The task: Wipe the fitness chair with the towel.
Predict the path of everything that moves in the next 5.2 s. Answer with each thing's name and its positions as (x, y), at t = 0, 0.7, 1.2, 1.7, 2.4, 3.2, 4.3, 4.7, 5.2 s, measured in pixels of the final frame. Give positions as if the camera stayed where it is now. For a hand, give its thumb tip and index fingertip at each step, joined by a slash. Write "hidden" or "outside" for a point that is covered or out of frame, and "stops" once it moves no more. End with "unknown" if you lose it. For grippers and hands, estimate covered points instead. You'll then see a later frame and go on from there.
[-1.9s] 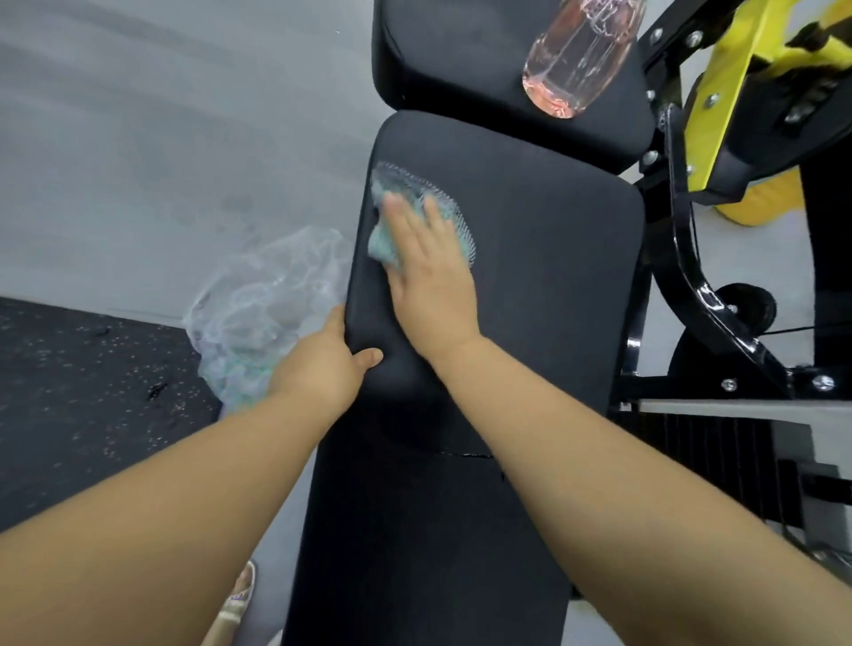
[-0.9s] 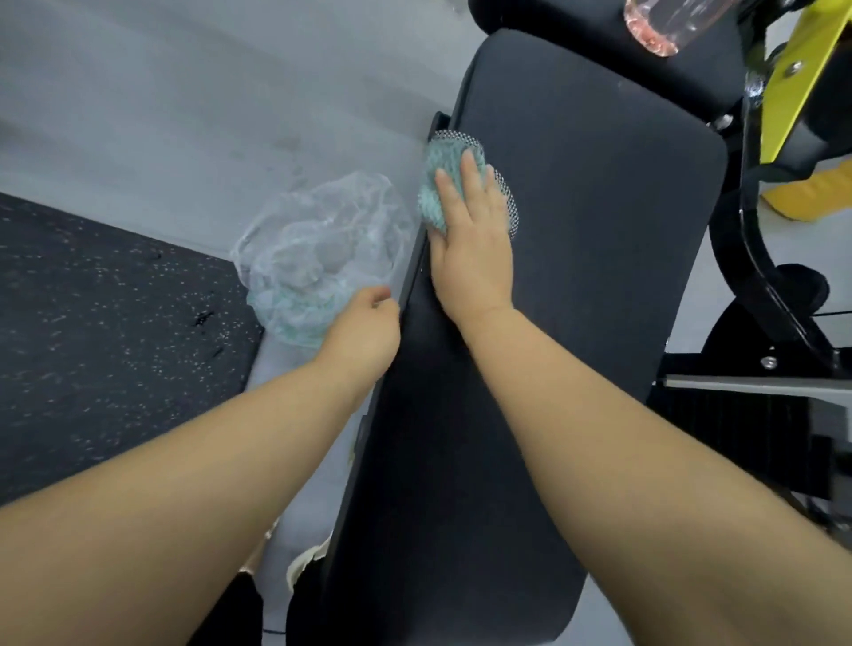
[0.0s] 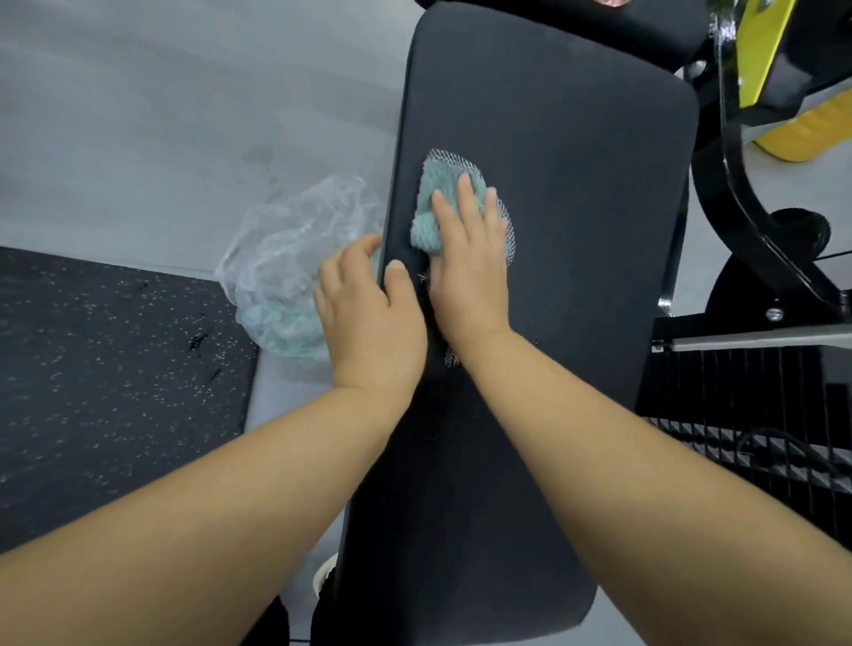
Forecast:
teal towel with mesh trim: (459, 213) (435, 223) (423, 216) (411, 214) (422, 131) (437, 32) (510, 31) (561, 47) (585, 48)
left hand: (384, 259)/(373, 228) (390, 136)/(373, 133) (380, 66)/(397, 96) (396, 31)/(406, 82) outside/(458, 7) (536, 19)/(505, 25) (615, 36)/(581, 62) (689, 74)/(673, 82) (707, 76)/(692, 82)
right hand: (443, 258)/(435, 197) (484, 148)/(488, 113) (484, 156)/(491, 115) (483, 160)/(492, 113) (483, 160)/(490, 115) (564, 164)/(581, 121) (575, 171)/(596, 142) (575, 172)/(595, 141) (589, 166)/(617, 129)

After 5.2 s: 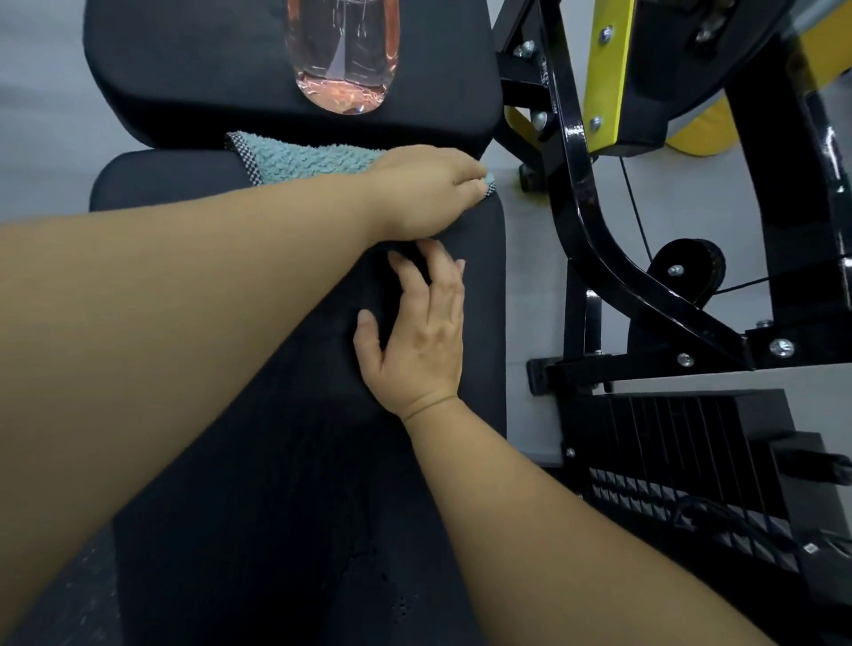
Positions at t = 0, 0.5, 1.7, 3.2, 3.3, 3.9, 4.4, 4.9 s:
teal towel with mesh trim: (339, 162) (337, 193) (422, 198) (456, 187) (464, 186) (481, 327) (477, 368) (481, 438)
left hand: (483, 175)/(485, 173) (313, 341)/(206, 232) (317, 340)/(208, 239) (317, 336)/(206, 239) (317, 337)/(208, 236) (317, 337)/(215, 233) (411, 498)/(396, 392) (414, 496)/(398, 393)
right hand: (367, 302)/(391, 253) (382, 160)/(410, 124) (479, 181)/(469, 213) (452, 175)/(468, 152) (475, 193)/(484, 165) (502, 285)/(481, 310) (517, 333)/(488, 355) (531, 417)/(512, 416)

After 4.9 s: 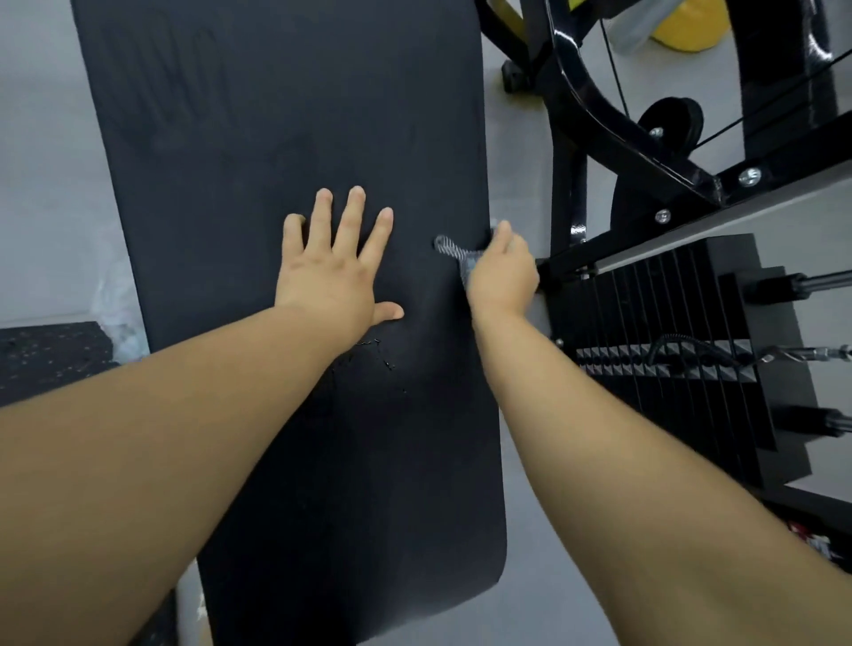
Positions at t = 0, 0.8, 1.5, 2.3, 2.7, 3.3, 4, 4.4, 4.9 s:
teal towel with mesh trim: (469, 261) (354, 311) (270, 345) (399, 285) (391, 204) (309, 77) (145, 276) (140, 326) (163, 335)
left hand: (409, 295)/(388, 192) (193, 350)/(190, 280) (191, 359)/(208, 294) (150, 328)/(142, 256) (149, 268)/(176, 233) (159, 280)/(163, 214) (66, 358)/(82, 315) (145, 320)/(137, 292) (159, 352)/(197, 359)
right hand: (513, 228)/(497, 243) (292, 355)/(305, 324) (270, 395)/(258, 372) (373, 293)/(389, 254) (382, 235)/(363, 186) (293, 101)/(284, 46) (146, 316)/(119, 301) (149, 356)/(121, 298) (264, 338)/(292, 280)

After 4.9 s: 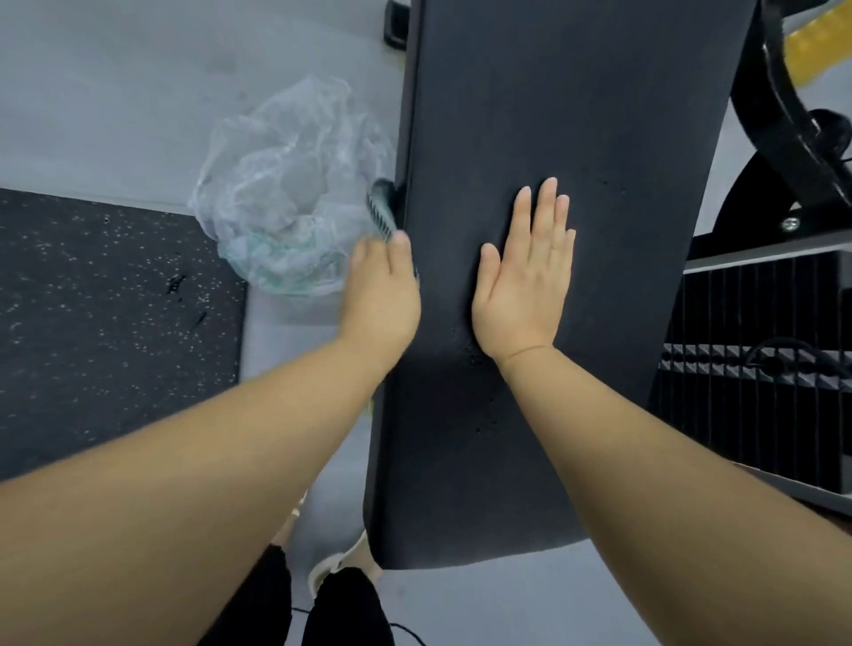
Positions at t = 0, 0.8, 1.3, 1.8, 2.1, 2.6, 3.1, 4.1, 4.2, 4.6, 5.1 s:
teal towel with mesh trim: (387, 220) (388, 278) (395, 334) (392, 379) (423, 370) (620, 319) (628, 305) (542, 202) (675, 215) (495, 182) (512, 372)
left hand: (391, 234)/(400, 255) (379, 279)/(380, 283) (382, 335)/(384, 325) (426, 390)/(393, 349) (363, 373)/(417, 352) (389, 338)/(373, 305) (443, 282)/(410, 233) (450, 300)/(394, 253) (451, 299)/(395, 253) (456, 298)/(396, 243) (455, 429)/(450, 379)
right hand: (494, 243)/(530, 192) (478, 273)/(515, 221) (450, 392)/(473, 341) (458, 420)/(473, 359) (384, 423)/(406, 348) (605, 339)/(621, 301) (606, 317)/(614, 289) (531, 230)/(521, 198) (644, 229)/(657, 196) (474, 221)/(465, 186) (479, 406)/(477, 372)

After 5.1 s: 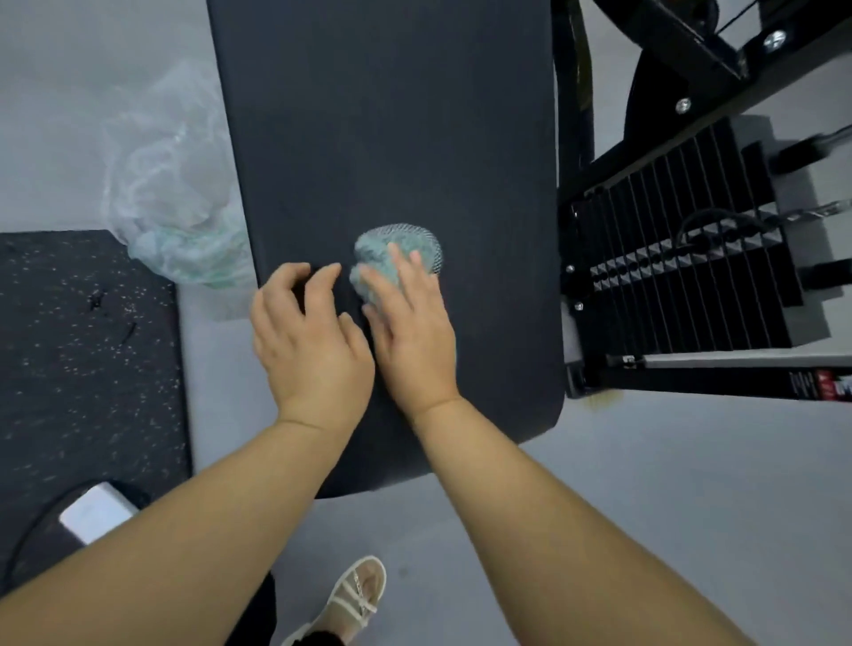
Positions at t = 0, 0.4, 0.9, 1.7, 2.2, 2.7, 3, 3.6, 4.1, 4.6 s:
teal towel with mesh trim: (395, 260) (504, 330) (438, 362) (372, 272) (251, 319) (266, 258) (282, 410) (284, 404) (313, 469) (330, 477)
left hand: (339, 321)/(328, 275) (369, 433)/(373, 386) (284, 425)/(278, 377) (258, 411)/(277, 388) (186, 389)/(190, 352) (248, 255)/(244, 234) (269, 413)/(294, 397) (266, 401)/(293, 392) (292, 465)/(313, 452) (294, 476)/(256, 467)
right hand: (368, 300)/(362, 269) (468, 345)/(478, 316) (399, 394)/(401, 357) (353, 305)/(346, 273) (267, 362)/(249, 355) (305, 350)/(306, 286) (294, 366)/(304, 289) (300, 362)/(305, 288) (332, 509)/(331, 542) (331, 465)/(289, 477)

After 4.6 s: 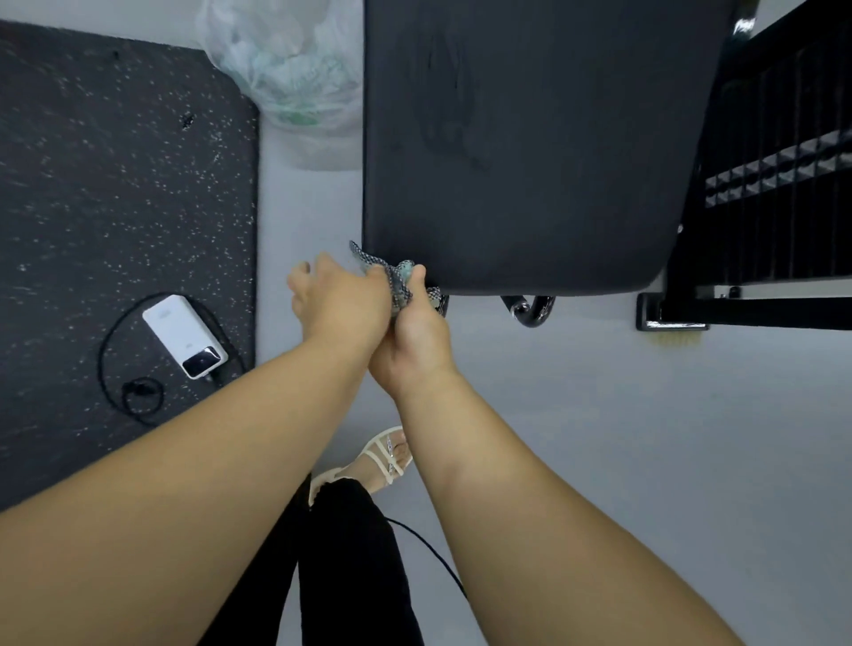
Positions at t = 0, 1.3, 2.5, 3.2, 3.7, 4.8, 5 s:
teal towel with mesh trim: (399, 280) (682, 212) (742, 17) (726, 70) outside outside outside
left hand: (366, 264)/(327, 258) (563, 274)/(628, 224) (615, 10)/outside outside outside outside outside
right hand: (405, 260)/(359, 271) (731, 171)/(676, 183) outside/(706, 43) (750, 19)/(704, 57) outside outside outside

